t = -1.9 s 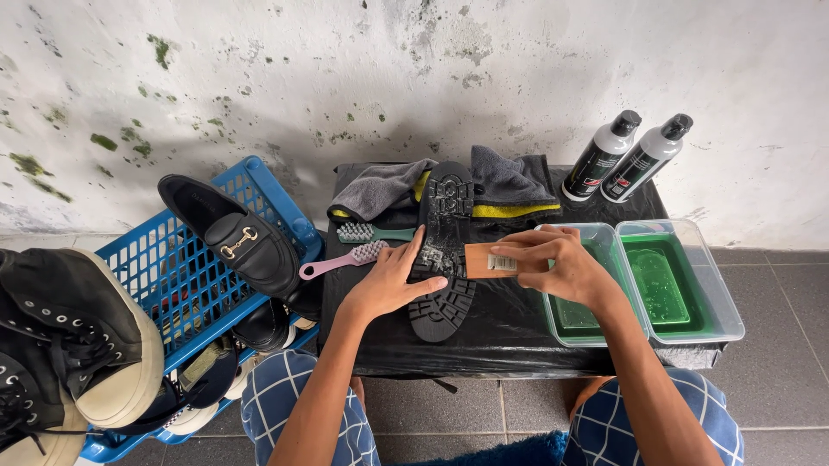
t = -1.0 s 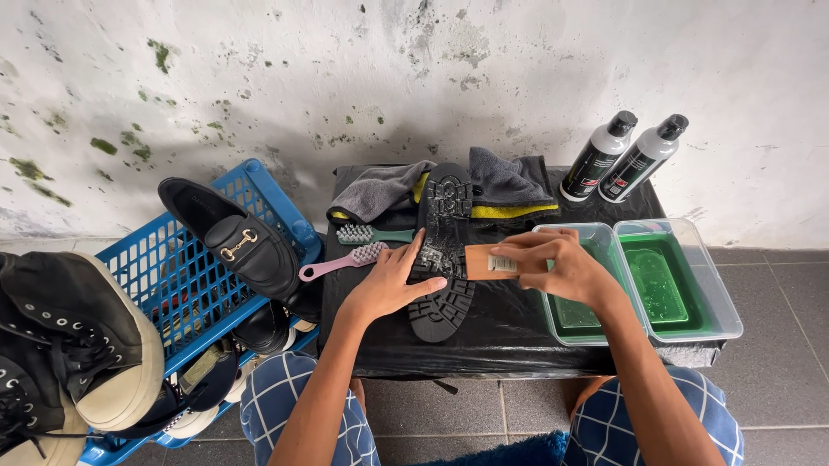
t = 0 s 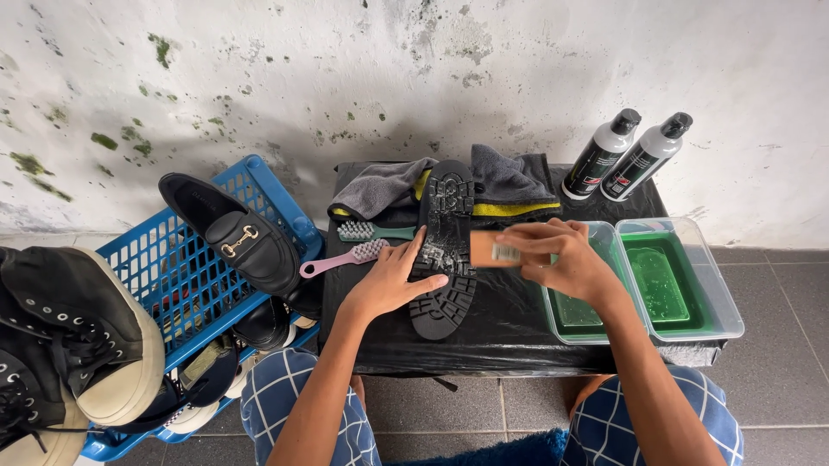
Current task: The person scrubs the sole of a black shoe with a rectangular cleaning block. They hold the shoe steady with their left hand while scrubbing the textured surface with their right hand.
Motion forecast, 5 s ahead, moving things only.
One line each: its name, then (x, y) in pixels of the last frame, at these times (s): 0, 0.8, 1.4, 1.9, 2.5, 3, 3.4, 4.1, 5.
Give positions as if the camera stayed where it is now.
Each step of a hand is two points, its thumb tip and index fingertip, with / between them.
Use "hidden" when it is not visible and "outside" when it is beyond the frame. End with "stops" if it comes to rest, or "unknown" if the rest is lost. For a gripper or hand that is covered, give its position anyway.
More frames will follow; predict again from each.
orange-brown rectangular scrubbing block with barcode label: (505, 250) (486, 246) (478, 238) (477, 249) (466, 246) (463, 245) (462, 238) (468, 229) (489, 247)
right hand: (526, 268)/(500, 240) (494, 273)/(485, 236) (484, 261)/(476, 223) (482, 278)/(474, 238) (474, 269)/(467, 233) (468, 270)/(460, 234) (468, 259)/(462, 229) (472, 250)/(475, 220) (498, 275)/(490, 244)

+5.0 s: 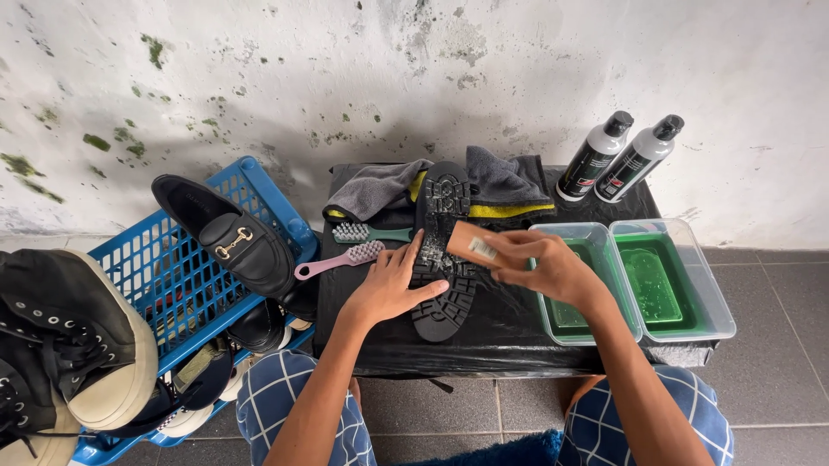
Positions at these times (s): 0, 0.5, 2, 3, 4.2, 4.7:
right hand: (495, 277)/(487, 245) (498, 273)/(488, 239) (496, 280)/(487, 251) (499, 281)/(486, 244) (505, 278)/(494, 239) (500, 264)/(490, 228)

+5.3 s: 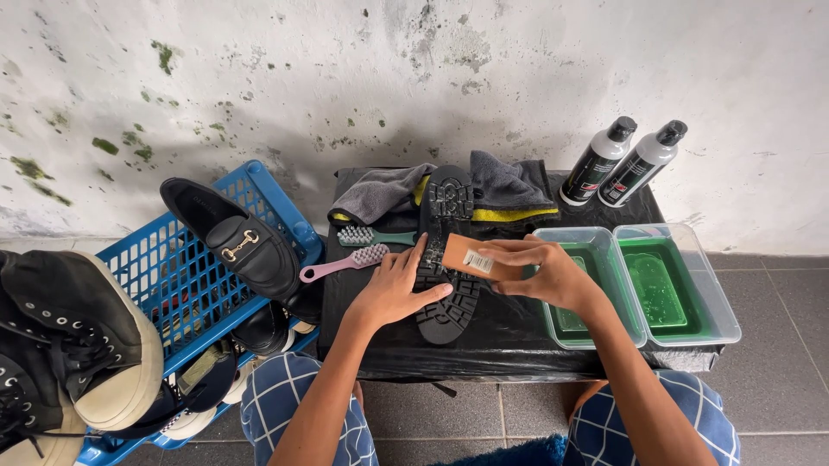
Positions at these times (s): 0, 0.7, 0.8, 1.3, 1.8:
orange-brown rectangular scrubbing block with barcode label: (481, 260) (474, 254) (477, 245) (475, 237) (469, 250)
right hand: (495, 284)/(480, 248) (484, 282)/(475, 246) (486, 270)/(478, 233) (482, 268)/(472, 233) (482, 282)/(470, 242)

